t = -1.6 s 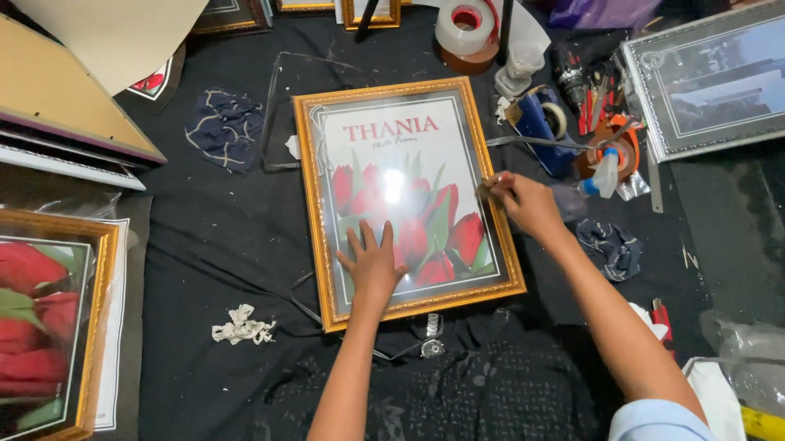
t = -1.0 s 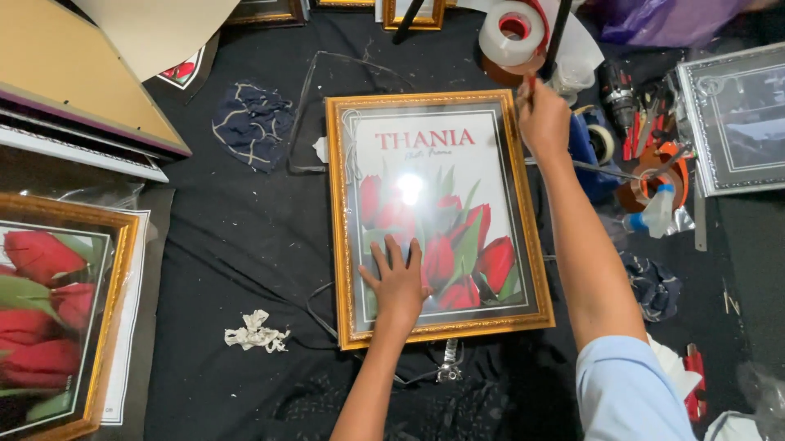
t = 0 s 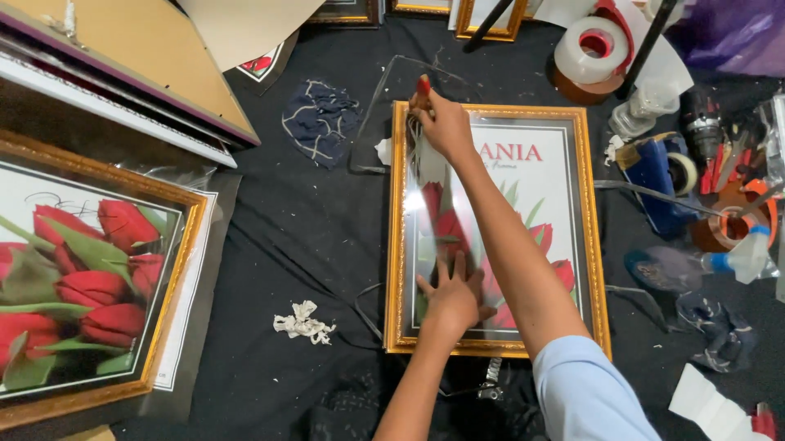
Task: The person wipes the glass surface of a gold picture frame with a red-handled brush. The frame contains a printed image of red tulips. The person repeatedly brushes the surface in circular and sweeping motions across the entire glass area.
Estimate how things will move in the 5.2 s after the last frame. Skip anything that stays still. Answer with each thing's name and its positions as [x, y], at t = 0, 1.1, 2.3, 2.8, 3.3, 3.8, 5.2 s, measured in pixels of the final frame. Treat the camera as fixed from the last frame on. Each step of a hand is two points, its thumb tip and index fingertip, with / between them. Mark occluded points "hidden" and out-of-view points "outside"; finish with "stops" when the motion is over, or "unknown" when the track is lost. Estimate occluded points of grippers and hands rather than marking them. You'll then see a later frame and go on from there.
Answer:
red-handled brush: [421, 98] [439, 177] [458, 204] [456, 165] [502, 368] [492, 196] [546, 248]
left hand: [493, 308]/[479, 273] [356, 232]/[346, 226] [381, 232]/[374, 222] [388, 228]/[382, 220] [396, 229]/[396, 228] [403, 226]/[398, 223] [451, 254]/[440, 231]
right hand: [419, 111]/[415, 103] [438, 194]/[431, 184] [454, 206]/[454, 200] [464, 174]/[450, 159] [518, 375]/[487, 365] [503, 202]/[506, 204] [548, 257]/[536, 251]

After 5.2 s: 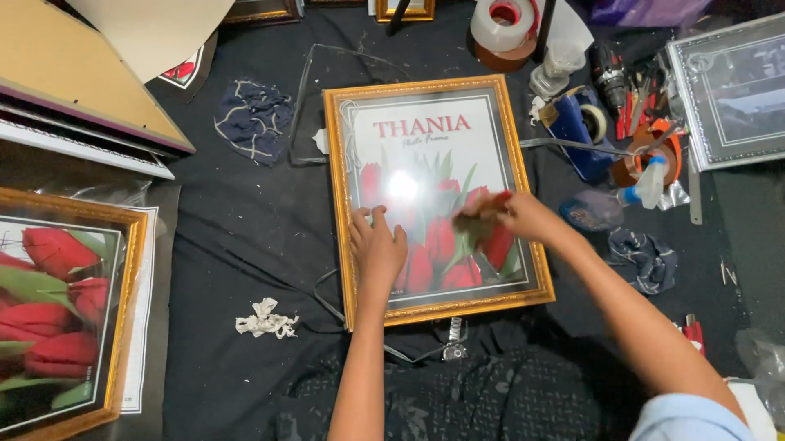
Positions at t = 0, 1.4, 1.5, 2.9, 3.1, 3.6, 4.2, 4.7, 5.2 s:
red-handled brush: [482, 211] [513, 205] [500, 180] [551, 286] [490, 280] [361, 286] [592, 235] [347, 239] [565, 211]
left hand: [396, 230]/[383, 211] [434, 264]/[411, 216] [433, 264]/[411, 216] [449, 301]/[439, 246] [443, 274]/[439, 262] [327, 212]/[329, 197] [321, 213]/[311, 206] [295, 219]/[283, 214] [312, 216]/[300, 211]
right hand: [484, 218]/[474, 215] [515, 211]/[510, 210] [507, 185]/[499, 184] [533, 292]/[535, 289] [494, 300]/[488, 286] [348, 300]/[346, 299] [580, 239]/[577, 238] [334, 244]/[336, 244] [561, 205]/[558, 200]

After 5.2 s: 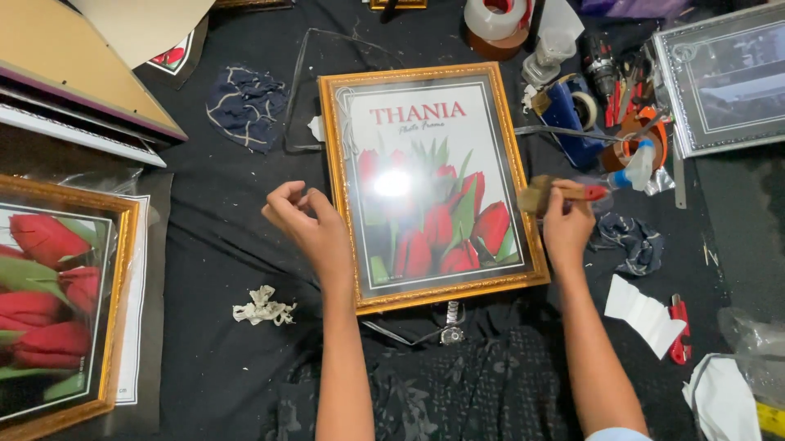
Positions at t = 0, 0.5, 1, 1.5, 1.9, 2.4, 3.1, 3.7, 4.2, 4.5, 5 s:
red-handled brush: [559, 194] [367, 208] [521, 162] [398, 168] [394, 142] [524, 108] [375, 114] [483, 107] [324, 102] [467, 86] [362, 106]
left hand: [315, 196]/[304, 190] [319, 195]/[307, 191] [334, 193]/[320, 187] [411, 244]/[400, 240] [412, 249]/[397, 239] [424, 244]/[405, 225] [426, 251]/[406, 219] [430, 253]/[411, 220] [426, 256]/[409, 220] [430, 253]/[411, 221] [423, 258]/[410, 219]
right hand: [556, 188]/[553, 182] [353, 209]/[353, 207] [517, 158]/[516, 154] [395, 178]/[391, 168] [388, 135]/[393, 137] [506, 122]/[506, 110] [369, 112]/[379, 112] [479, 120]/[481, 108] [320, 114]/[316, 105] [466, 95]/[468, 82] [362, 124]/[361, 106]

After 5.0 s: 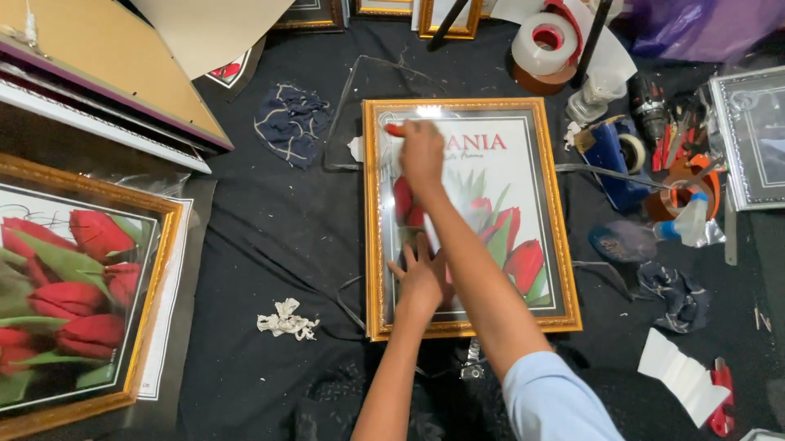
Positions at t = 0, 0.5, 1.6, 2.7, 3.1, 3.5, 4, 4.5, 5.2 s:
red-handled brush: [405, 130] [477, 109] [388, 96] [403, 319] [492, 319] [605, 297] [466, 318] [605, 296] [559, 305]
left hand: [452, 287]/[441, 246] [455, 270]/[432, 239] [422, 257]/[420, 232] [353, 219]/[353, 204] [409, 231]/[396, 215] [445, 261]/[419, 229] [441, 276]/[421, 233] stops
right hand: [402, 147]/[404, 130] [467, 107]/[470, 106] [385, 109]/[387, 105] [411, 326]/[392, 326] [512, 341]/[479, 321] [593, 302]/[594, 294] [454, 328]/[453, 316] [591, 295]/[597, 299] [548, 310]/[542, 301]

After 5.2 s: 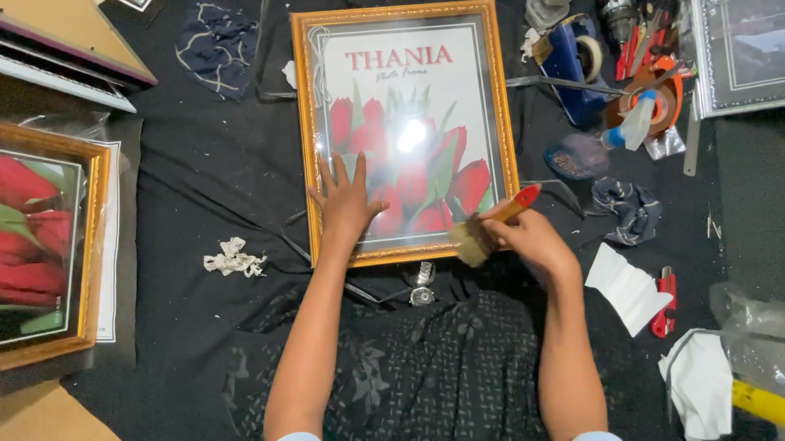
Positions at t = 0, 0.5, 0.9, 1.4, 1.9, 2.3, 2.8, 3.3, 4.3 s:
red-handled brush: [494, 222] [550, 206] [528, 175] [513, 174] [473, 188] [484, 182] [505, 176] [418, 223] [527, 174]
right hand: [482, 227]/[480, 220] [530, 207]/[538, 211] [517, 172]/[516, 162] [507, 177]/[503, 174] [463, 183]/[464, 185] [472, 181]/[466, 179] [491, 175]/[490, 169] [411, 224]/[407, 219] [516, 167]/[516, 168]

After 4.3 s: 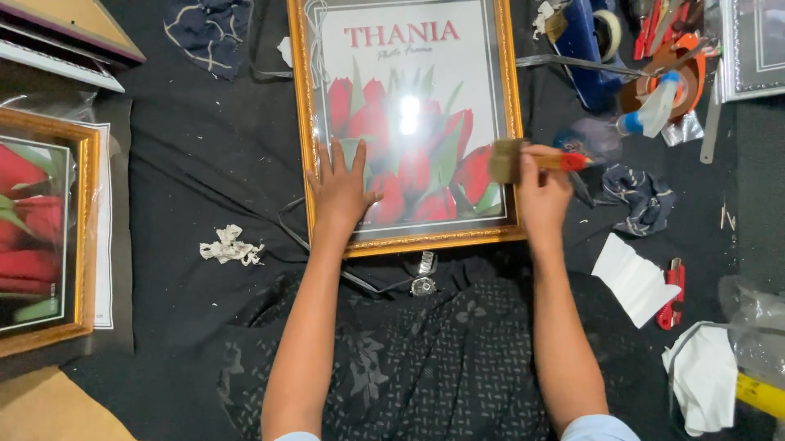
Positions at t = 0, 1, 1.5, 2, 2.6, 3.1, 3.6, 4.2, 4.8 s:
red-handled brush: [536, 162] [528, 164] [345, 224] [353, 114] [516, 189] [336, 215] [518, 167] [348, 157] [512, 122]
left hand: [379, 195]/[362, 144] [359, 189]/[361, 146] [306, 144]/[308, 123] [263, 128]/[260, 107] [280, 130]/[278, 112] [279, 127]/[278, 109] [298, 133]/[298, 115] [293, 131]/[292, 111] [312, 137]/[309, 114]
right hand: [525, 154]/[525, 154] [514, 161]/[511, 157] [351, 233]/[338, 228] [365, 143]/[341, 126] [503, 197]/[505, 197] [326, 223]/[330, 221] [511, 162]/[510, 157] [333, 172]/[334, 166] [506, 121]/[507, 118]

